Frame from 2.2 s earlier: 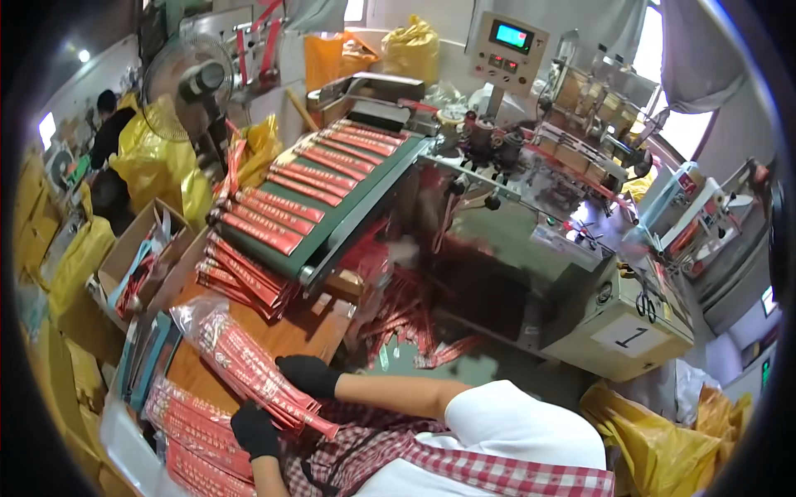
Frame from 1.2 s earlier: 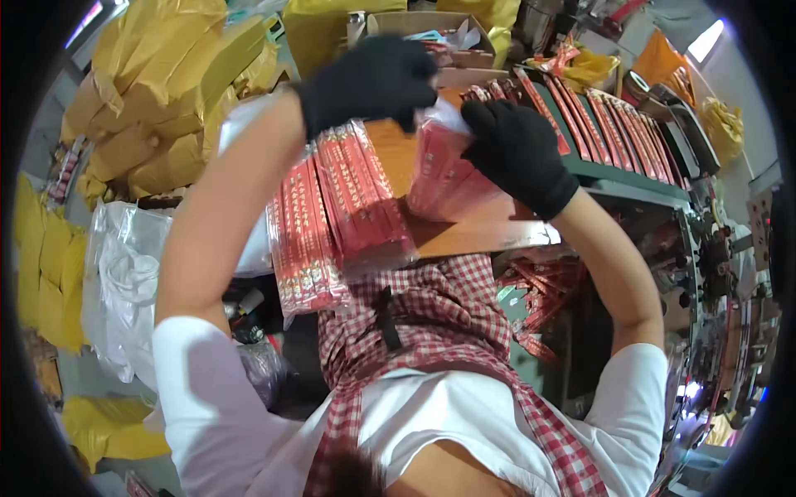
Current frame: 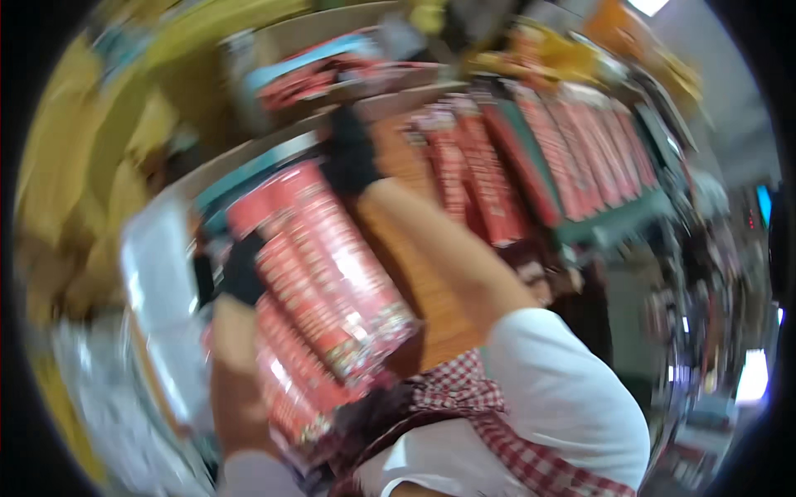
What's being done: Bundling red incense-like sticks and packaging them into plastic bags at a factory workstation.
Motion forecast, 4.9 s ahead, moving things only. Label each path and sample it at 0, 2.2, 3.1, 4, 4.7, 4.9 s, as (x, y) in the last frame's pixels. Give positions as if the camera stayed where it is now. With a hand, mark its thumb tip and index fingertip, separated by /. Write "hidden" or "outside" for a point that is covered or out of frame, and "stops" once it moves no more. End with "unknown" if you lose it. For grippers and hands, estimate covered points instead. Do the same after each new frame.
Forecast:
clear bag packed with red sleeves: (323, 267) (364, 377) stops
clear bag packed with red sleeves: (296, 367) (268, 425) (278, 290) (294, 364) stops
clear bag packed with red sleeves: (267, 398) (267, 398) (267, 398) (265, 419) hidden outside
left hand: (247, 254)/(255, 237) (276, 377)/(219, 379) (245, 261)/(249, 246) (284, 433)/(269, 410) outside outside
right hand: (301, 148)/(308, 115) (249, 451)/(235, 447) (310, 136)/(313, 116) (302, 393)/(286, 367) unknown

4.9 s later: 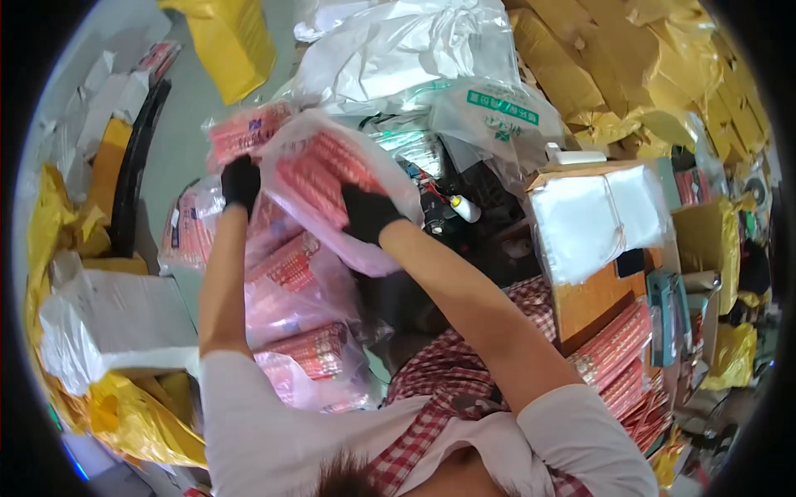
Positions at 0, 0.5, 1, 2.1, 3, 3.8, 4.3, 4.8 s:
clear bag packed with red sleeves: (624, 388) (624, 388) (604, 375) (610, 324) stops
clear bag packed with red sleeves: (613, 345) (613, 345) (622, 326) (630, 306) stops
large translucent pink sack: (333, 189) (393, 211) stops
bundle of red paper sleeves: (649, 420) (649, 420) (649, 420) (645, 404) (648, 400) (647, 404) (617, 405) (632, 401)
left hand: (254, 164)/(256, 160) (435, 260)/(448, 239) (604, 364)/(621, 350) (626, 372)/(633, 354) (624, 391)/(641, 356) (647, 393)/(645, 357) (601, 380)/(607, 372) (626, 374)/(631, 361)
right hand: (338, 226)/(341, 183) (491, 267)/(518, 237) (600, 358)/(602, 367) (642, 410)/(633, 424) (697, 361)/(694, 359) (644, 410)/(635, 423) (619, 412)/(615, 396) (632, 389)/(633, 376)

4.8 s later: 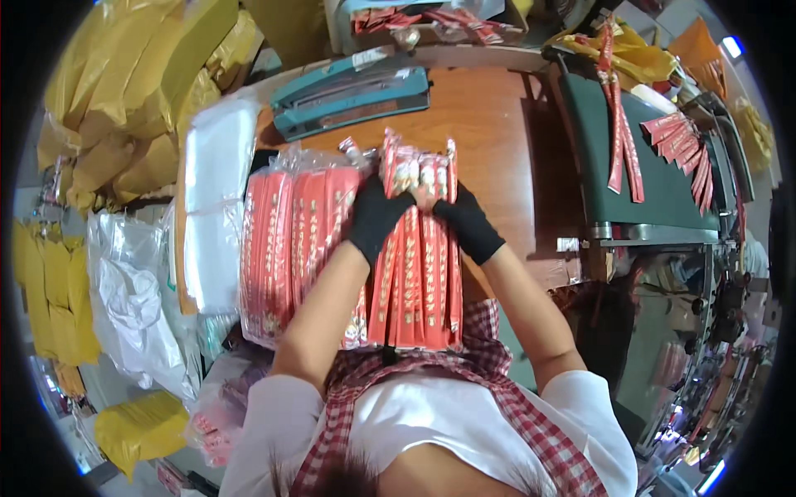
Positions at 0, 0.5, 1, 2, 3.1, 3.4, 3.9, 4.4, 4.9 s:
bundle of red paper sleeves: (417, 248) (459, 265) (489, 201) (324, 354) (287, 333) (342, 319) (399, 313) (433, 322) (433, 314)
clear plastic bag: hidden hidden hidden hidden (221, 252) (251, 248) (293, 227) (331, 208) (373, 185)
left hand: (420, 191)/(411, 170) (414, 194)/(415, 165) (451, 255)/(436, 152) (329, 294)/(360, 237) (270, 248)/(271, 244) (263, 267)/(269, 264) (297, 214)/(289, 206) (433, 227)/(442, 207) (423, 251)/(390, 249)
right hand: (432, 201)/(427, 178) (450, 224)/(442, 141) (484, 291)/(528, 113) (325, 290)/(284, 257) (271, 255)/(280, 256) (328, 229)/(339, 228) (404, 211)/(396, 219) (421, 192)/(392, 164) (513, 220)/(440, 202)

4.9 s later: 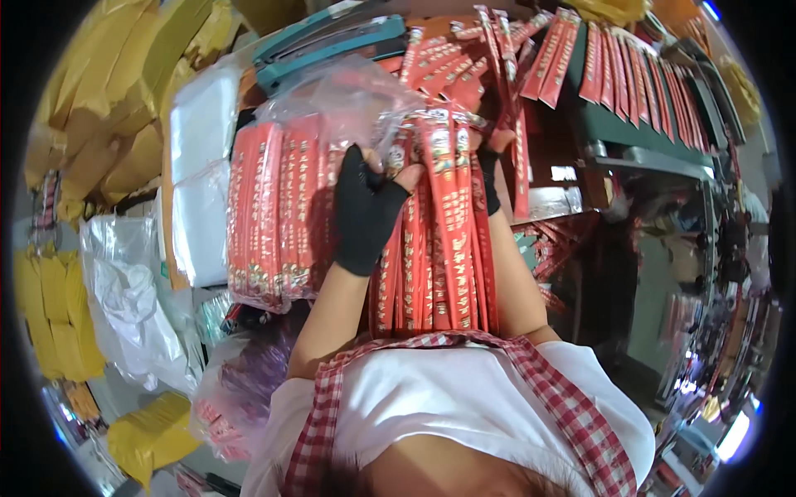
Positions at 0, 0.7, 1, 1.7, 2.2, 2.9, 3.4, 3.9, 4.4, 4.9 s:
bundle of red paper sleeves: (433, 230) (411, 238) (399, 202) (403, 187) (394, 134) (392, 196) (391, 184) (399, 177) (375, 170) (391, 161)
clear plastic bag: (354, 106) (373, 125) (358, 100) (396, 89) (387, 117) (392, 196) (391, 184) (399, 177) (375, 170) (391, 161)
single red paper sleeve: hidden hidden hidden hidden (342, 328) (427, 296) (492, 267) (435, 268) hidden hidden
left hand: (414, 167)/(378, 169) (382, 203)/(369, 198) (380, 159)/(368, 162) (367, 166)/(364, 157) (373, 211)/(366, 191) (498, 192)/(503, 162) (395, 277)/(410, 258) (427, 272)/(419, 275) (410, 276)/(404, 260) (407, 241)/(408, 225)
right hand: (506, 133)/(427, 121) (400, 199)/(387, 182) (392, 146)/(411, 134) (421, 160)/(430, 145) (464, 174)/(460, 159) (413, 275)/(423, 258) (518, 309)/(510, 301) (432, 280)/(427, 275) (455, 55)/(451, 52) (503, 219)/(489, 221)

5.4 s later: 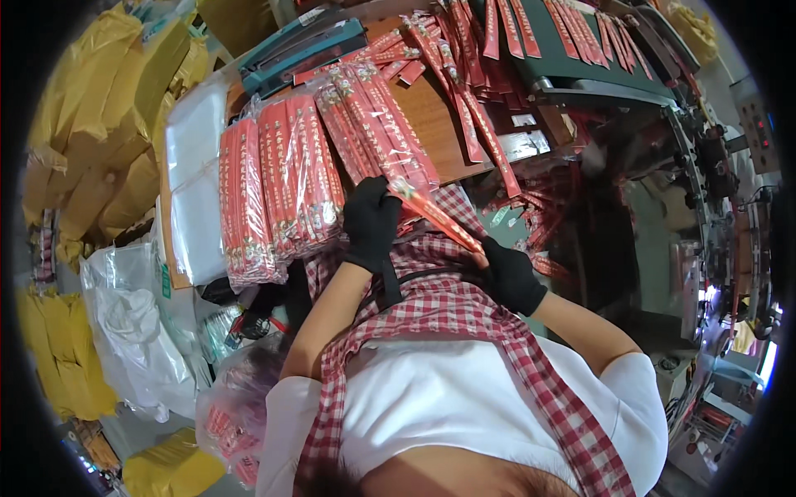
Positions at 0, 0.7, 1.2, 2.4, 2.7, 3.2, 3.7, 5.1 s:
bundle of red paper sleeves: (376, 134) (373, 144) (349, 136) (372, 158) (372, 158) (327, 137) (357, 94) (357, 94)
clear plastic bag: (376, 134) (373, 144) (349, 136) (372, 158) (372, 158) (327, 137) (357, 94) (357, 94)
bundle of red paper sleeves: (448, 62) (448, 62) (448, 62) (461, 60) (450, 60) (453, 66) (447, 57) (418, 72)
single red paper sleeve: (438, 220) (396, 206) hidden hidden hidden hidden hidden hidden
single red paper sleeve: hidden hidden hidden hidden hidden (355, 79) (355, 79) (398, 196)
left hand: (389, 196)/(386, 186) (390, 232)/(379, 228) (432, 188)/(428, 172) (423, 50)/(411, 51) (412, 85)/(388, 45) (339, 140)/(333, 109) (406, 44)/(384, 30) (417, 161)/(405, 147)
right hand: (471, 255)/(469, 246) (412, 250)/(415, 237) (411, 205)/(417, 181) (502, 23)/(512, 16) (444, 38)/(461, 18) (390, 70)/(399, 69) (434, 77)/(435, 61) (452, 59)/(480, 69)

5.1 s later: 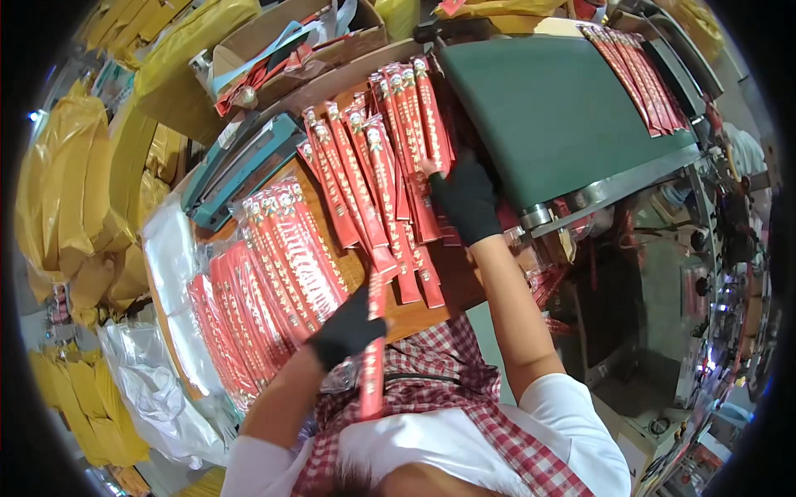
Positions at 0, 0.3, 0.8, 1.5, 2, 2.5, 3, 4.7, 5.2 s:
bundle of red paper sleeves: (388, 168) (393, 176) (419, 176) (395, 312) (260, 391) (147, 346) (209, 462) (217, 434) (203, 434)
single red paper sleeve: (373, 342) (302, 186) hidden hidden hidden hidden hidden hidden hidden
left hand: (386, 319)/(375, 291) (311, 234)/(308, 231) (411, 145)/(379, 138) (390, 254)/(387, 232) (341, 345)/(303, 151) (276, 230)/(308, 157) (247, 364)/(275, 309) (186, 353)/(183, 346) (217, 338)/(222, 333)
right hand: (423, 166)/(463, 162) (433, 131)/(462, 148) (420, 141)/(443, 144) (398, 275)/(389, 242) (422, 358)/(432, 126) (337, 327)/(341, 119) (236, 346)/(203, 280) (219, 342)/(229, 336) (219, 344)/(232, 332)

